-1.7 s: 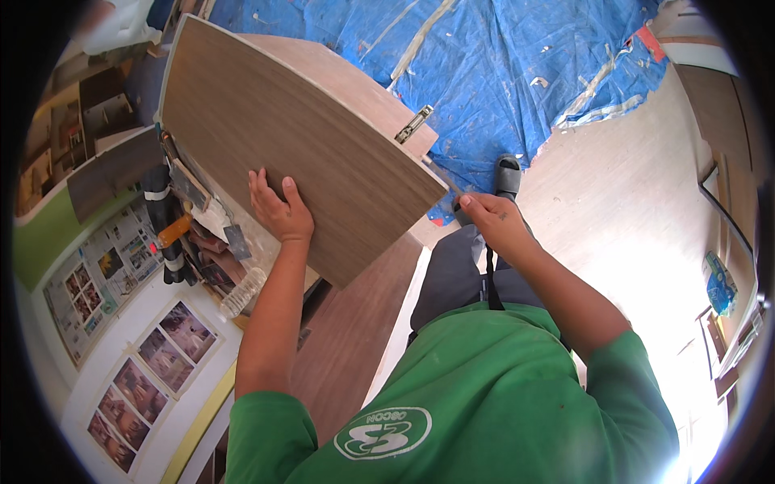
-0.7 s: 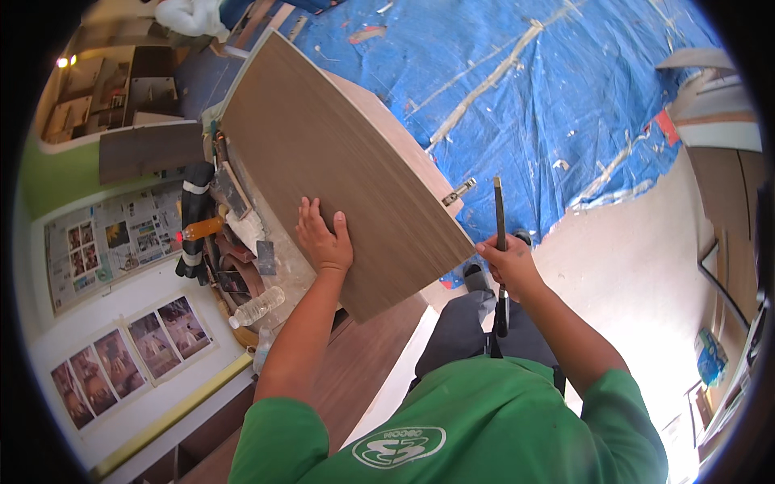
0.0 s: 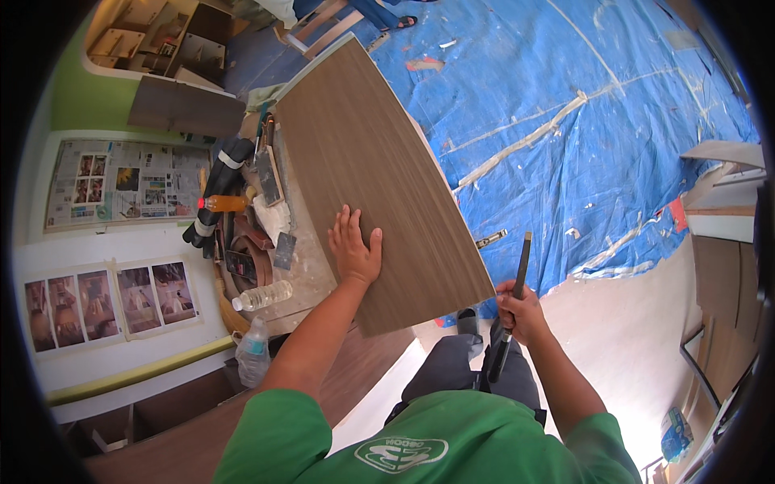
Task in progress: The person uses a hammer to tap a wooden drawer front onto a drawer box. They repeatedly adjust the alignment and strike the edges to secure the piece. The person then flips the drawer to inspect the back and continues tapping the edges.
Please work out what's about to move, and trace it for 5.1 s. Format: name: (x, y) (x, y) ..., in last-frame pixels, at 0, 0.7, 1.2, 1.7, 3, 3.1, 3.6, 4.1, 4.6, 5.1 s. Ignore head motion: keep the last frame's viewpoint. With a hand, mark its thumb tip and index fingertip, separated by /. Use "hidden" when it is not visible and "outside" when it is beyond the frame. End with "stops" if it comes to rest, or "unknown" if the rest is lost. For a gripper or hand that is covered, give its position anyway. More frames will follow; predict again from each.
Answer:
flat metal file with black handle: (515, 302) (524, 292) (534, 290) (538, 281) (531, 284) (530, 292) (515, 289) (526, 291) (515, 288) (513, 284)
right hand: (499, 294)/(501, 292) (506, 289)/(513, 293) (519, 281)/(523, 286) (520, 279)/(522, 280) (513, 282)/(515, 276) (512, 287)/(513, 277) (501, 294)/(498, 272) (508, 294)/(508, 269) (504, 291)/(500, 270) (504, 290)/(500, 259)

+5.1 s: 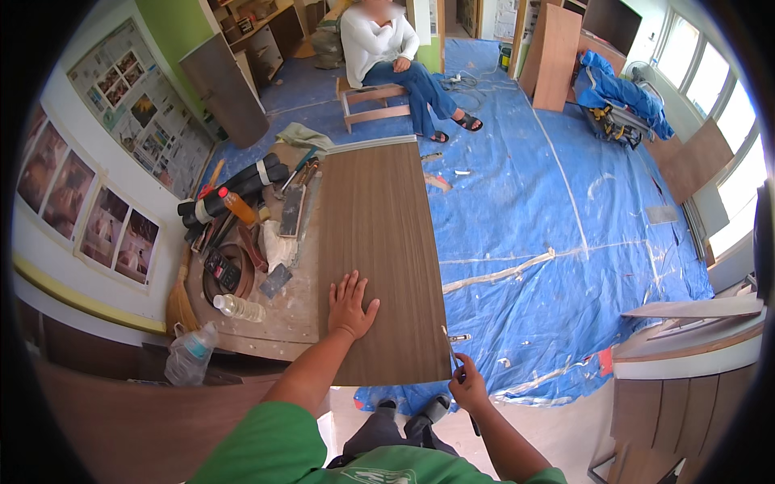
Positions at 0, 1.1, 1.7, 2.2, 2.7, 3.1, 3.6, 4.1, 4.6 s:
flat metal file with black handle: (461, 378) (464, 377) (463, 377) (463, 378) (466, 379) (464, 377) (461, 377) (481, 378) (470, 387)
right hand: (453, 381)/(457, 357) (452, 379)/(454, 361) (451, 375)/(451, 361) (451, 376)/(451, 361) (452, 380)/(455, 361) (453, 376)/(454, 360) (453, 376)/(455, 360) (470, 377)/(470, 361) (459, 380)/(459, 369)

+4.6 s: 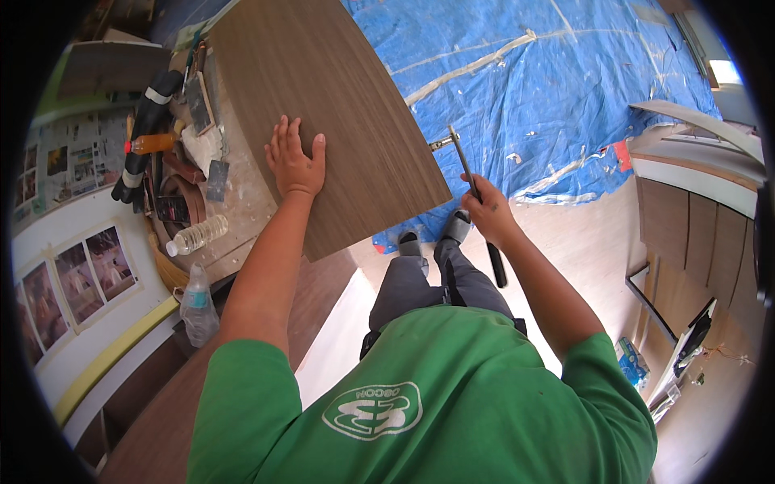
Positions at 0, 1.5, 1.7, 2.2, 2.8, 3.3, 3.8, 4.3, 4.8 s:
flat metal file with black handle: (480, 202) (478, 231) (488, 241) (478, 242) (472, 225) (488, 229) (468, 210) (460, 210) (466, 204)
right hand: (464, 197)/(459, 183) (459, 229)/(463, 199) (469, 232)/(471, 197) (458, 230)/(457, 201) (456, 212)/(451, 192) (469, 210)/(462, 191) (453, 197)/(458, 198) stops

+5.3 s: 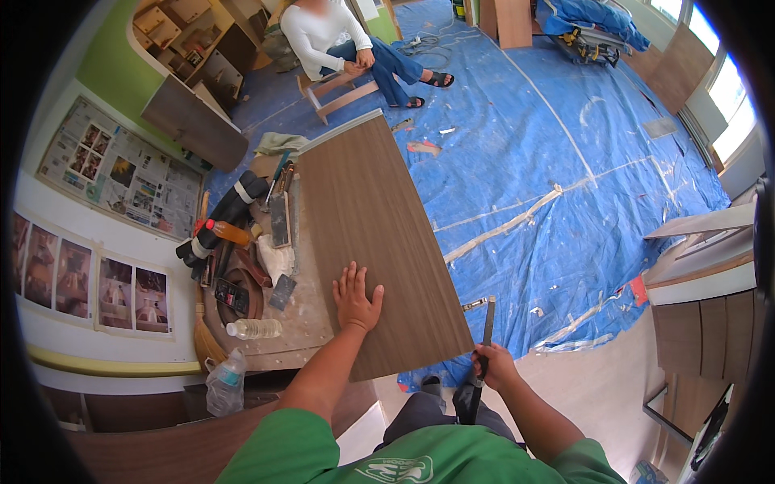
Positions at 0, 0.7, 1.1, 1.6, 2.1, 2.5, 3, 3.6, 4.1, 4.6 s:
flat metal file with black handle: (483, 358) (490, 362) (475, 364) (483, 364) (480, 385) (478, 380) (484, 380) (472, 359) (491, 381) (513, 388)
right hand: (478, 345)/(477, 348) (484, 344)/(485, 352) (469, 349)/(467, 349) (473, 356)/(471, 361) (472, 372)/(463, 372) (471, 368)/(469, 355) (476, 371)/(477, 360) (458, 352)/(463, 333) (477, 374)/(477, 365) (505, 383)/(506, 366)

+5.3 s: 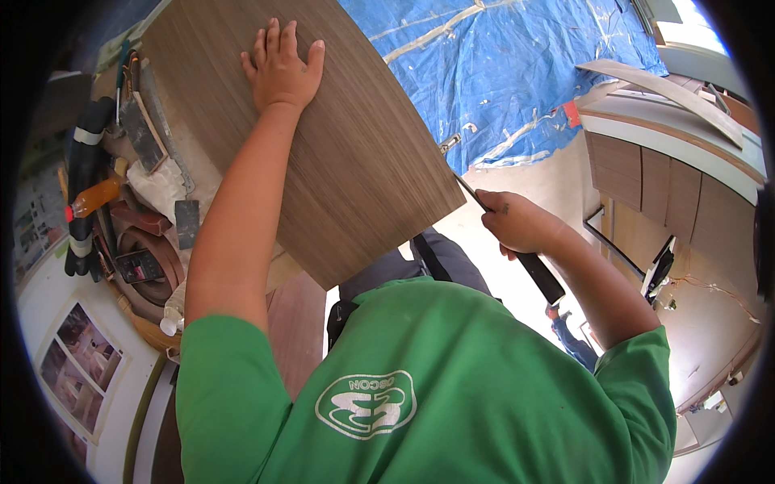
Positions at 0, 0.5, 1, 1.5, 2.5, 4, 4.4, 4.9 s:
flat metal file with black handle: (503, 225) (502, 220) (489, 217) (498, 225) (495, 268) (516, 232) (537, 224) (550, 220)
right hand: (491, 219)/(474, 200) (487, 210)/(470, 203) (482, 212)/(466, 206) (486, 215)/(469, 202) (493, 264)/(490, 246) (509, 234)/(508, 212) (528, 229)/(527, 208) (542, 223)/(541, 202)

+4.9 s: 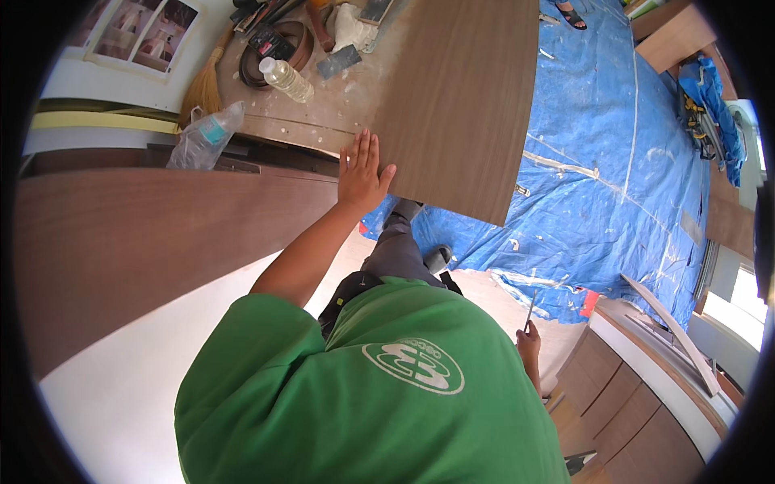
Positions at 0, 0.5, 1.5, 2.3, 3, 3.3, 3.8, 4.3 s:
flat metal file with black handle: (526, 336) (527, 355) (524, 343) (395, 268) (367, 228) (365, 221) (367, 205) (374, 211)
left hand: (391, 167)/(372, 136) (455, 242)/(463, 206) (352, 194)/(341, 167) (430, 98)/(430, 73) (438, 96)/(438, 74) stops
right hand: (518, 333)/(528, 319) (521, 351)/(530, 339) (520, 336)/(520, 336) (391, 268)/(387, 281) (364, 223)/(361, 239) (367, 212)/(357, 228) (367, 198)/(360, 214) (376, 203)/(363, 218)

